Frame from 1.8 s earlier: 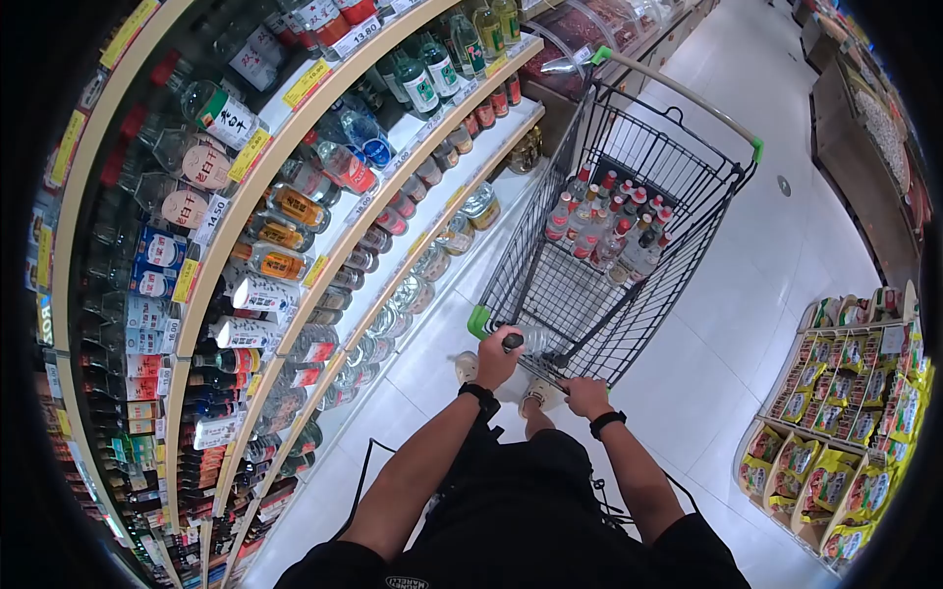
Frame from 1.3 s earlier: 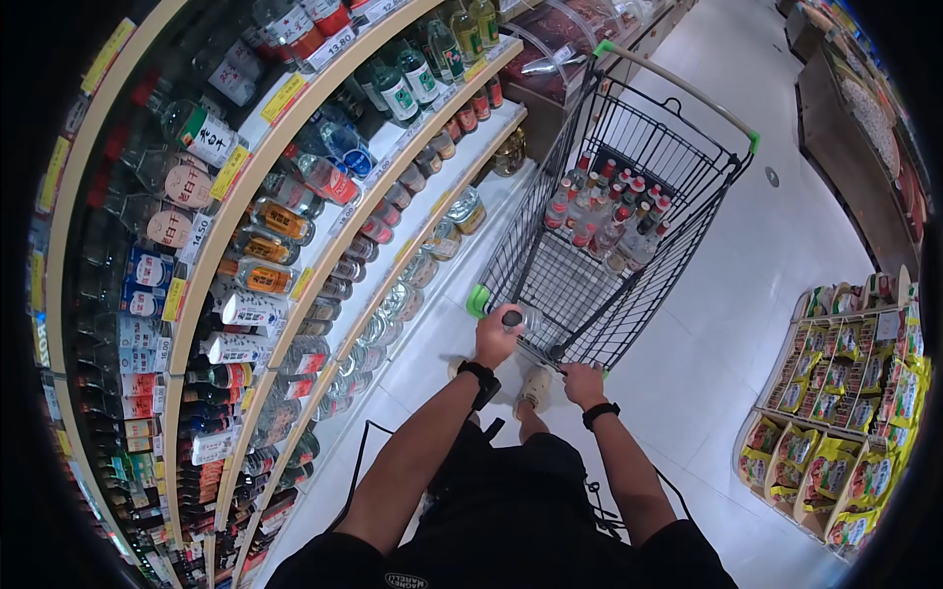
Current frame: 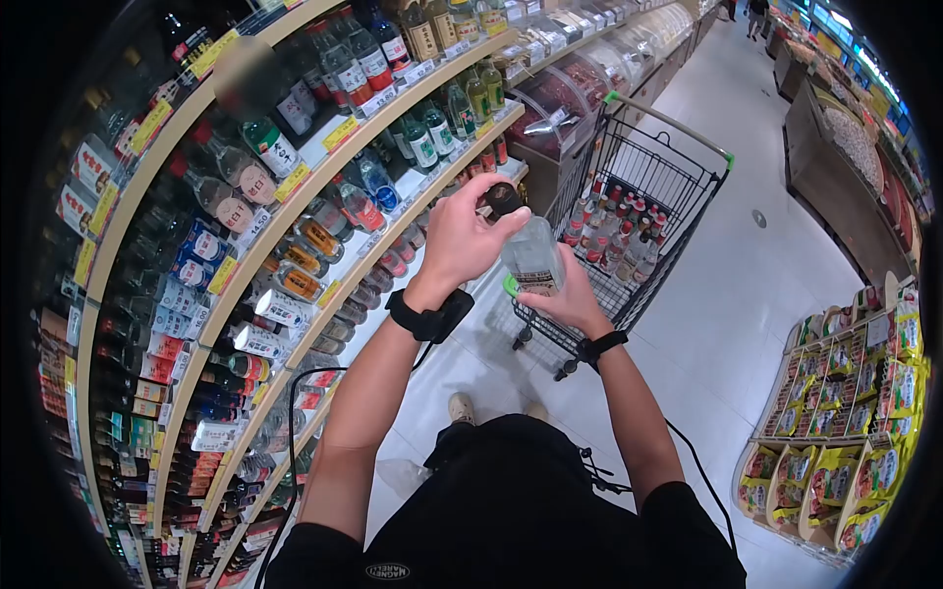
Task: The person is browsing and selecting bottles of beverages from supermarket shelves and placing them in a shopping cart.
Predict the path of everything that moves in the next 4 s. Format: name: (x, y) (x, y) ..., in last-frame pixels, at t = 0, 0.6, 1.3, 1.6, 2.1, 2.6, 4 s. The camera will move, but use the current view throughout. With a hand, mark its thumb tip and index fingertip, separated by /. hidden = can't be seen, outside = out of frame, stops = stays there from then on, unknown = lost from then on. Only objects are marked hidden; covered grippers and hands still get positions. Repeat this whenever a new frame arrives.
clear liquor bottle with black cap and cream label: (528, 250) (495, 281) (367, 421) (324, 454) (246, 463) (220, 504) (230, 535)
left hand: (521, 214)/(508, 191) (477, 344)/(464, 302) (402, 490)/(358, 421) (354, 513)/(313, 442) (255, 486)/(295, 460) (239, 519)/(276, 496) (299, 534)/(237, 542)
right hand: (521, 297)/(544, 245) (480, 314)/(481, 293) (380, 406)/(357, 378) (285, 415)/(279, 384) (185, 441)/(184, 414) (129, 473)/(149, 463) (246, 585)/(178, 500)

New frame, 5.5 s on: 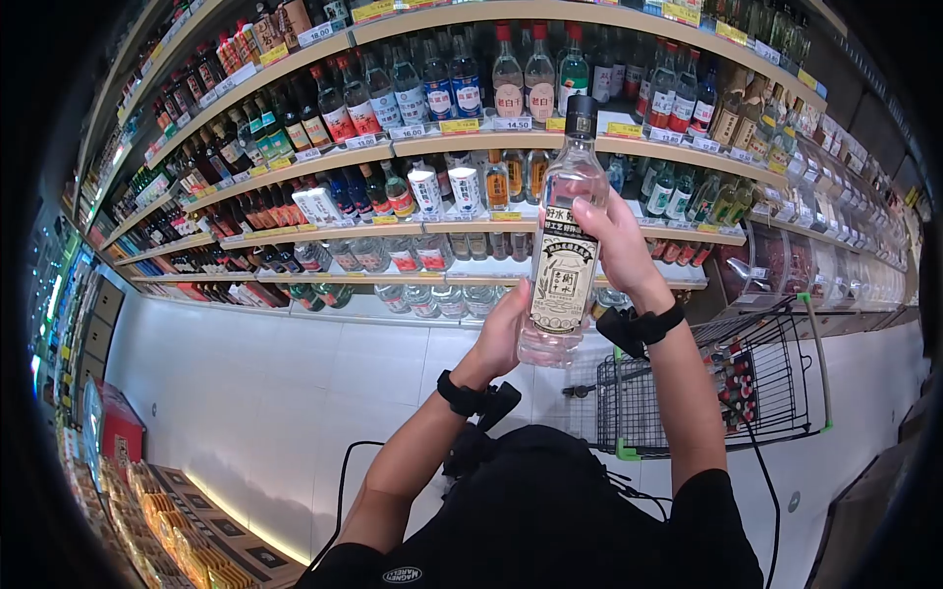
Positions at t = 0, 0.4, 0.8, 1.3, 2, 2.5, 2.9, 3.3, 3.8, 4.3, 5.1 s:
clear liquor bottle with black cap and cream label: (566, 247) (573, 261) (568, 260) (574, 261) (573, 249) (591, 252) (600, 254) (587, 253) (572, 268) (558, 276) (553, 277)
left hand: (517, 275)/(566, 276) (558, 311)/(558, 289) (547, 307)/(559, 290) (543, 306)/(544, 280) (531, 272)/(567, 273) (555, 275)/(582, 277) (569, 287)/(588, 271) (542, 267)/(587, 279) (525, 282)/(602, 310) (520, 295)/(584, 323) (511, 298)/(578, 324)
right hand: (573, 204)/(566, 186) (600, 215)/(580, 209) (607, 222)/(575, 211) (602, 236)/(573, 208) (610, 214)/(588, 200) (623, 213)/(597, 197) (634, 212)/(597, 198) (625, 229)/(605, 201) (623, 226)/(594, 204) (602, 238)/(581, 209) (596, 237)/(571, 215)

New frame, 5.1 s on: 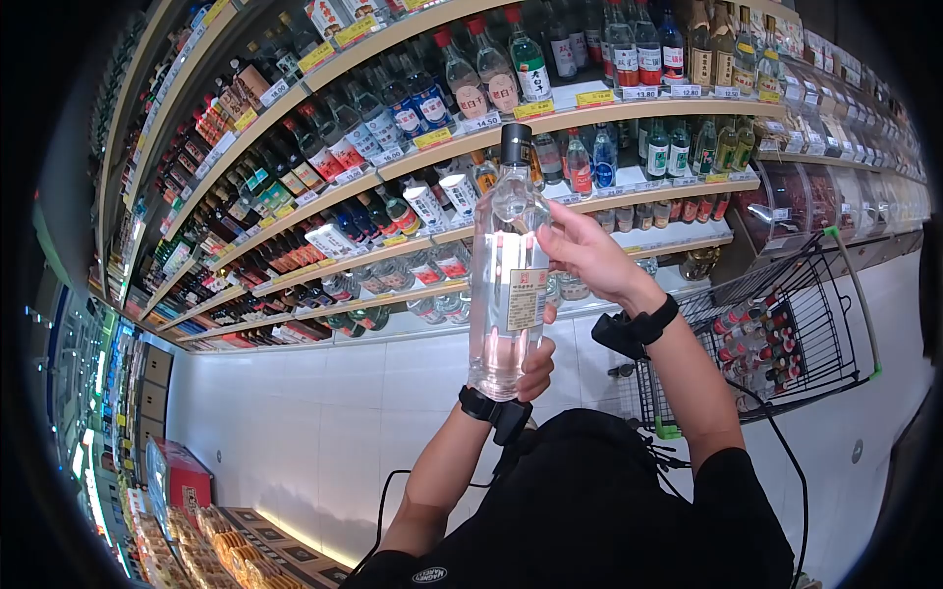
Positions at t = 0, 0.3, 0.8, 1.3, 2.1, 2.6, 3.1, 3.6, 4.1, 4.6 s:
clear liquor bottle with black cap and cream label: (508, 275) (513, 276) (516, 274) (560, 269) (523, 305) (463, 332) (442, 335) (464, 298) (490, 272) (482, 259)
left hand: (474, 303)/(547, 317) (483, 304)/(550, 317) (485, 299)/(562, 310) (574, 328)/(562, 291) (510, 369)/(493, 318) (416, 375)/(410, 332) (388, 357)/(387, 320) (419, 310)/(418, 283) (423, 307)/(418, 294) (424, 311)/(422, 303)
right hand: (539, 226)/(520, 207) (544, 225)/(523, 205) (549, 226)/(529, 206) (555, 234)/(561, 203) (507, 288)/(504, 265) (445, 287)/(447, 292) (422, 296)/(427, 302) (450, 268)/(454, 270) (473, 261)/(483, 254) (465, 251)/(478, 243)

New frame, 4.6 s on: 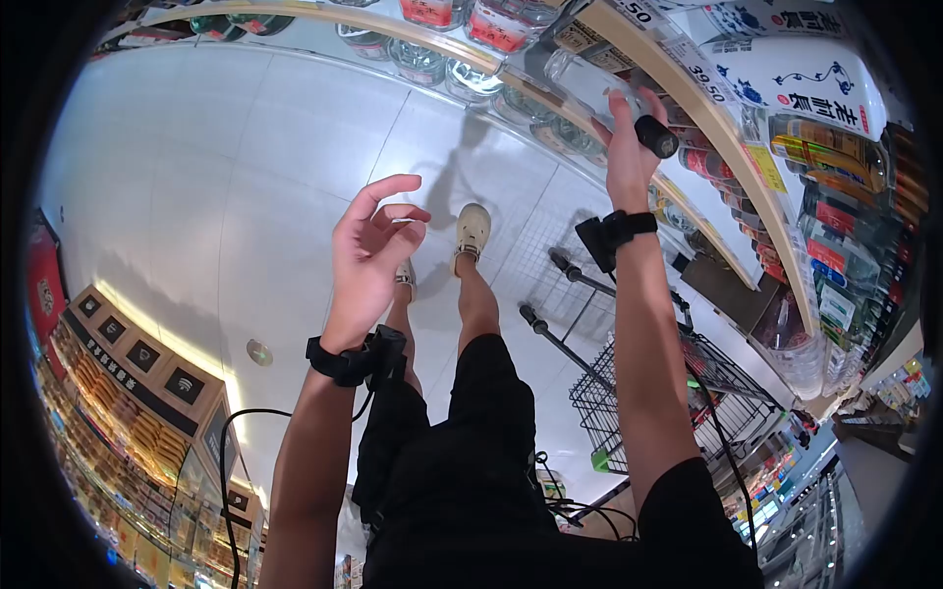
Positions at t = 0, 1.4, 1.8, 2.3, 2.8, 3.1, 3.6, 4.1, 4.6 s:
clear liquor bottle with black cap and cream label: (592, 93) (567, 52) (567, 52) (567, 52) (567, 52) (567, 52) (567, 52) hidden hidden
left hand: (420, 229)/(418, 186) (369, 321)/(370, 266) (261, 531)/(237, 485) outside/(354, 569) outside/(615, 576) (656, 567)/(668, 555) (691, 533)/(699, 520) (771, 470)/(774, 459) (801, 421)/(797, 407)
right hand: (616, 93)/(638, 90) (573, 114)/(579, 126) (658, 379)/(617, 363) (659, 537)/(640, 520) (687, 524)/(680, 516) (685, 513)/(682, 506) (675, 509)/(670, 502) (673, 523)/(669, 517) (664, 517)/(659, 512)

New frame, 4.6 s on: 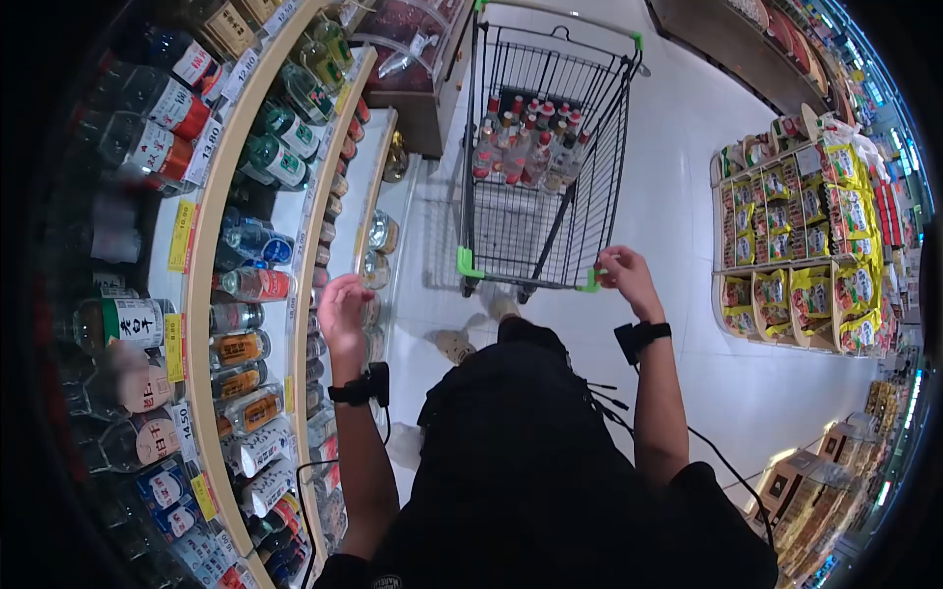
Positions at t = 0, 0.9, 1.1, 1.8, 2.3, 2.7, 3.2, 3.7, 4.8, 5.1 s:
clear liquor bottle with black cap and cream label: (560, 163) (560, 163) (560, 163) (561, 162) (555, 175) (559, 181) (556, 189) (557, 177) (347, 428) (340, 447)
left hand: (352, 289)/(354, 276) (421, 179)/(418, 174) (426, 175)/(423, 169) (431, 182)/(428, 180) (424, 196)/(423, 194) (432, 205)/(430, 203) (424, 211)/(425, 207) (443, 236)/(438, 226) (423, 517)/(382, 480) (402, 537)/(380, 503)
right hand: (603, 255)/(600, 258) (586, 171)/(583, 174) (578, 174)/(575, 178) (567, 143)/(581, 133) (557, 160)/(563, 156) (555, 163)/(561, 157) (554, 168)/(565, 167) (563, 147)/(576, 147) (276, 504)/(267, 467) (342, 553)/(285, 499)

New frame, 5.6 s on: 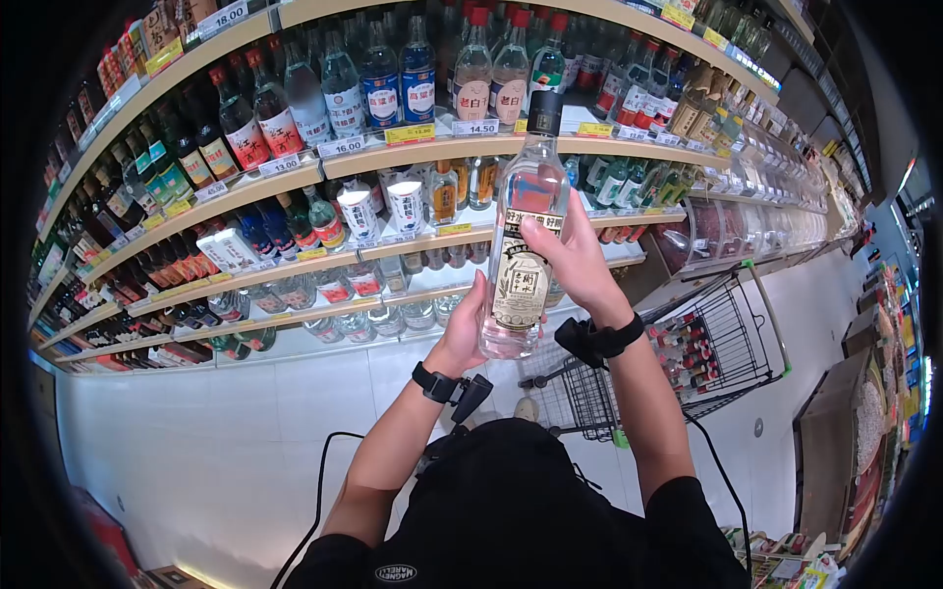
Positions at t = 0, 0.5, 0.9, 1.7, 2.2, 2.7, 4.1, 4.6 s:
clear liquor bottle with black cap and cream label: (525, 243) (513, 253) (501, 254) (520, 266) (547, 266) (529, 298) (532, 310) (538, 323)
left hand: (470, 267)/(537, 286) (462, 275)/(526, 292) (456, 282)/(516, 290) (477, 297)/(509, 306) (545, 347)/(503, 288) (488, 349)/(533, 330) (522, 348)/(522, 331) (495, 354)/(547, 346)
right hand: (521, 222)/(537, 180) (543, 199)/(519, 196) (531, 198)/(506, 195) (554, 226)/(532, 218) (550, 287)/(544, 222) (546, 262)/(538, 221) (541, 271)/(547, 255) (551, 319)/(551, 257)

